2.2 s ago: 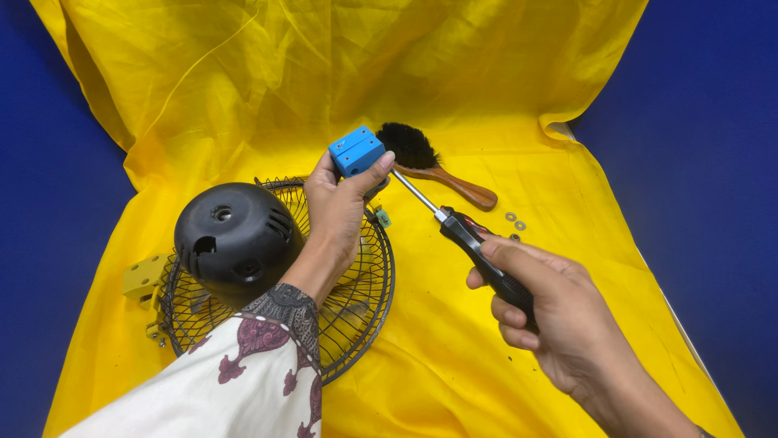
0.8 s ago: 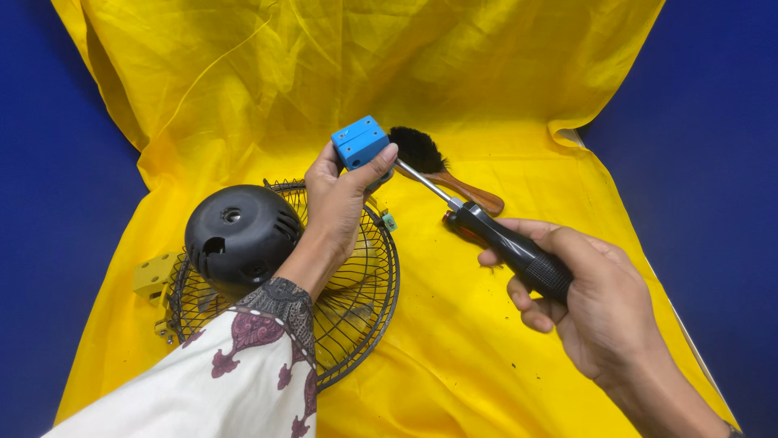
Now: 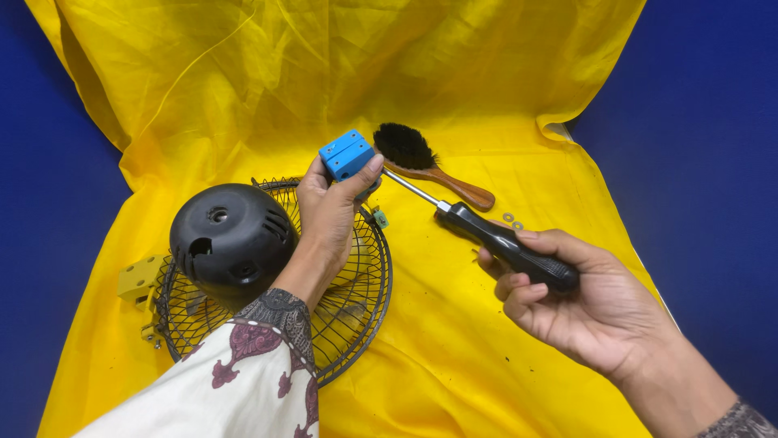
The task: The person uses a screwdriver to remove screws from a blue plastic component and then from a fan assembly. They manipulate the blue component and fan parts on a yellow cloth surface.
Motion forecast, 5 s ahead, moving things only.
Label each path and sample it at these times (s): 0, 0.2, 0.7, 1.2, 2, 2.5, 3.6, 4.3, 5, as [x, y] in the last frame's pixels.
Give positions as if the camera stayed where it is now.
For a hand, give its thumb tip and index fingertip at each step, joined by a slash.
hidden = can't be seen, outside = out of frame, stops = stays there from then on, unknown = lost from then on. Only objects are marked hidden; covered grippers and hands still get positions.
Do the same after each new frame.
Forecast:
black-handled screwdriver: [479, 229] [480, 227] [474, 225] [477, 228] [466, 240] [468, 238] [470, 215] [455, 224] [470, 211]
left hand: [379, 160]/[362, 147] [379, 156]/[363, 146] [374, 157]/[359, 148] [379, 160]/[361, 150] [381, 160]/[363, 150] [377, 164]/[360, 154] [374, 165]/[356, 158] [356, 150]/[341, 141] [356, 153]/[347, 145]
right hand: [534, 239]/[498, 249] [526, 217]/[490, 245] [530, 227]/[493, 224] [529, 226]/[480, 231] [509, 259]/[494, 247] [519, 238]/[486, 243] [534, 190]/[489, 215] [493, 234]/[471, 224] [490, 257]/[496, 202]

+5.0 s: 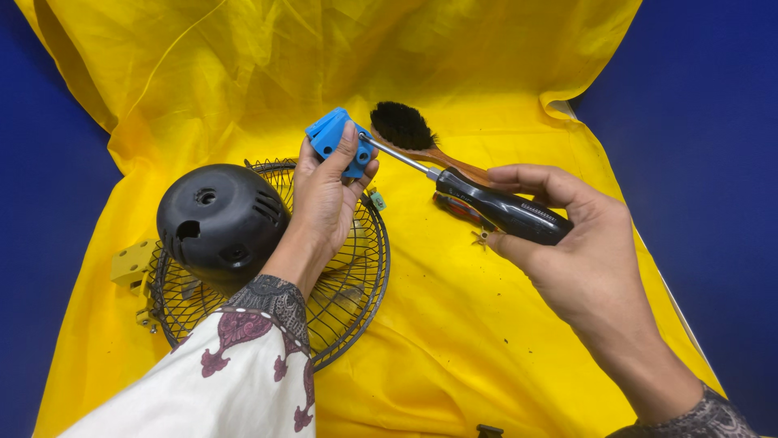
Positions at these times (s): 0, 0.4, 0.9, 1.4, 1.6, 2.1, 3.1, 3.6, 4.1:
black-handled screwdriver: [467, 191] [472, 204] [456, 205] [466, 195] [464, 200] [464, 208] [466, 208] [448, 213] [460, 193]
blue plastic housing half: [325, 125] [334, 123] [330, 129] [332, 121] [333, 119] [339, 124] [345, 124] [343, 129] [335, 124]
left hand: [348, 130]/[339, 122] [369, 136]/[352, 122] [361, 135]/[346, 126] [362, 129]/[349, 120] [363, 129]/[351, 118] [369, 138]/[356, 124] [378, 140]/[362, 133] [376, 143]/[360, 136] [357, 135]/[354, 123]
right hand: [487, 238]/[494, 181] [528, 217]/[507, 200] [504, 208]/[474, 197] [492, 235]/[481, 192] [483, 219]/[486, 184] [517, 203]/[472, 219] [513, 212]/[486, 225] [483, 227]/[463, 206] [508, 192]/[462, 190]

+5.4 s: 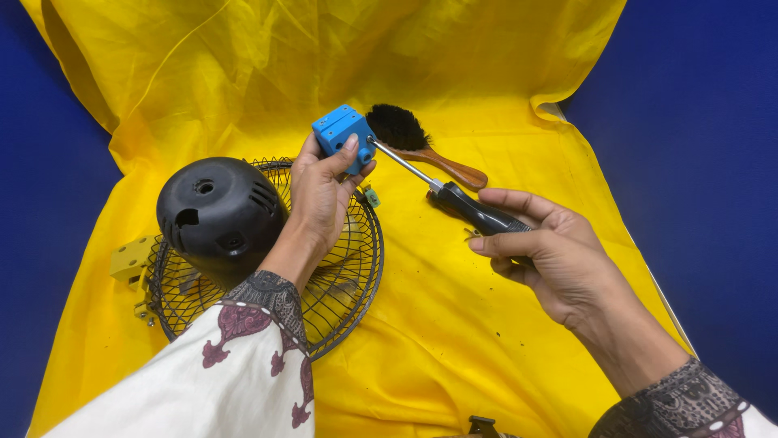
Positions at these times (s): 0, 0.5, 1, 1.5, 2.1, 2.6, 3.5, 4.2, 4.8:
black-handled screwdriver: [457, 201] [450, 200] [446, 214] [453, 211] [472, 199] [463, 196] [459, 205] [448, 225] [458, 222]
blue plastic housing half: [332, 122] [323, 130] [323, 138] [326, 138] [339, 127] [328, 117] [330, 112] stops
blue plastic housing half with round boss: [349, 137] [341, 145] [334, 154] [337, 154] [350, 144] [344, 133] [346, 130] stops
left hand: [353, 139]/[349, 123] [340, 138]/[340, 128] [359, 147]/[339, 139] [362, 153]/[343, 139] [375, 142]/[354, 130] [361, 131]/[349, 119] [362, 138]/[347, 114] [368, 144]/[354, 117] [368, 144]/[355, 116]
right hand: [479, 240]/[479, 197] [488, 224]/[477, 206] [491, 213]/[467, 205] [513, 203]/[464, 206] [539, 189]/[503, 196] [516, 203]/[493, 202] [515, 197]/[469, 220] [492, 231]/[458, 226] [491, 237]/[473, 224]

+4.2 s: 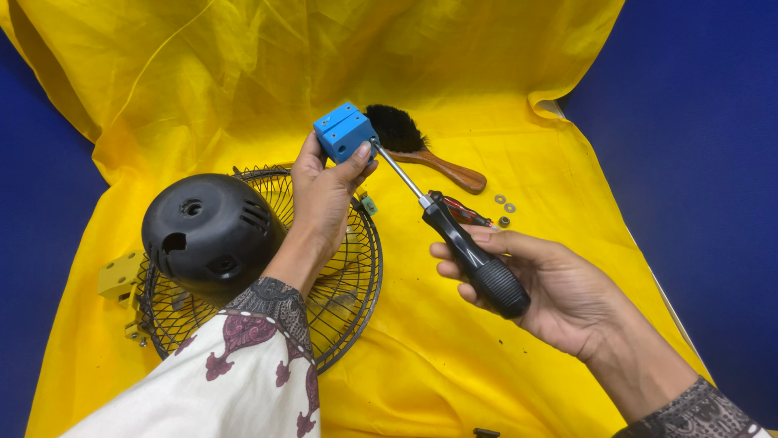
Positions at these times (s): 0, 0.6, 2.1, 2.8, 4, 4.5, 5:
black-handled screwdriver: [447, 229] [458, 225] [485, 236] [478, 203] [496, 226] [510, 233] [485, 220]
blue plastic housing half: [334, 119] [333, 116] [354, 132] [409, 151] [447, 209] [443, 212] [432, 209]
blue plastic housing half with round boss: [349, 136] [348, 134] [370, 147] [419, 168] [463, 214] [459, 213] [449, 216]
long silver screw: [374, 142] [373, 140] [392, 153] hidden hidden hidden hidden
left hand: [366, 147]/[352, 120] [365, 147]/[352, 119] [384, 155]/[370, 131] [432, 189]/[420, 135] [468, 208]/[455, 210] [467, 223]/[442, 204] [449, 208]/[438, 217]
right hand: [492, 234]/[457, 229] [491, 240]/[473, 227] [449, 223]/[459, 245] [450, 166]/[443, 176] [481, 229]/[495, 230] [482, 221]/[478, 232] [471, 231]/[481, 222]

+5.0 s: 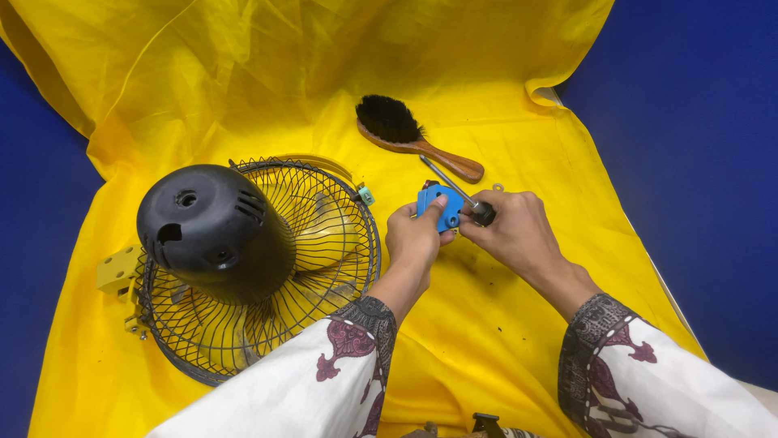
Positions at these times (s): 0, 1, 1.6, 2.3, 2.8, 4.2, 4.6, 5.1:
black-handled screwdriver: [480, 212] [501, 213] [498, 219] [503, 229] [479, 224] [493, 252] [448, 282] [459, 269]
blue plastic housing half: [427, 201] [432, 207] [426, 216] [430, 221] [434, 221] [422, 209] [420, 228] [420, 228]
blue plastic housing half with round boss: [444, 208] [447, 214] [444, 219] [447, 223] [452, 224] [472, 252] stops
long silver screw: hidden hidden hidden hidden hidden [417, 304] [414, 310] [421, 273]
left hand: [443, 200]/[432, 209] [446, 205]/[436, 211] [443, 208]/[443, 222] [453, 216]/[432, 220] [456, 215]/[437, 222] [420, 210]/[428, 183] [381, 211]/[356, 171] [367, 216]/[354, 190]
right hand: [466, 222]/[476, 213] [468, 213]/[476, 227] [465, 226]/[477, 222] [471, 226]/[470, 229] [473, 238]/[478, 224] [468, 264]/[475, 267] [424, 320]/[425, 298] [425, 280]/[426, 272]

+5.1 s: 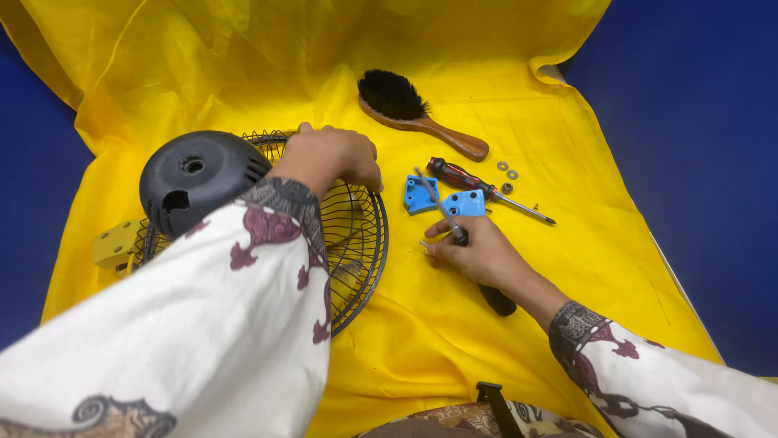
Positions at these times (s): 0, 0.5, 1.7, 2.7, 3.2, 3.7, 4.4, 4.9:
black-handled screwdriver: [462, 238] [467, 233] [460, 241] [432, 255] [438, 240] [439, 223] [412, 192] [411, 171]
black fan with wire cage: [252, 231] [256, 252] [286, 268] [285, 269] [288, 271] [286, 264] [285, 271] [282, 271]
left hand: [371, 189]/[358, 166] [363, 197]/[352, 175] [341, 156]/[357, 148] [364, 183]/[384, 192] [369, 184]/[383, 184] [338, 225]/[354, 157] [313, 225]/[371, 181] [307, 226]/[358, 156]
right hand: [429, 249]/[429, 243] [434, 215]/[429, 206] [429, 229]/[424, 231] [394, 248]/[395, 252] [404, 236]/[406, 226] [408, 204]/[409, 216] [380, 190]/[381, 184] [374, 175]/[373, 166]

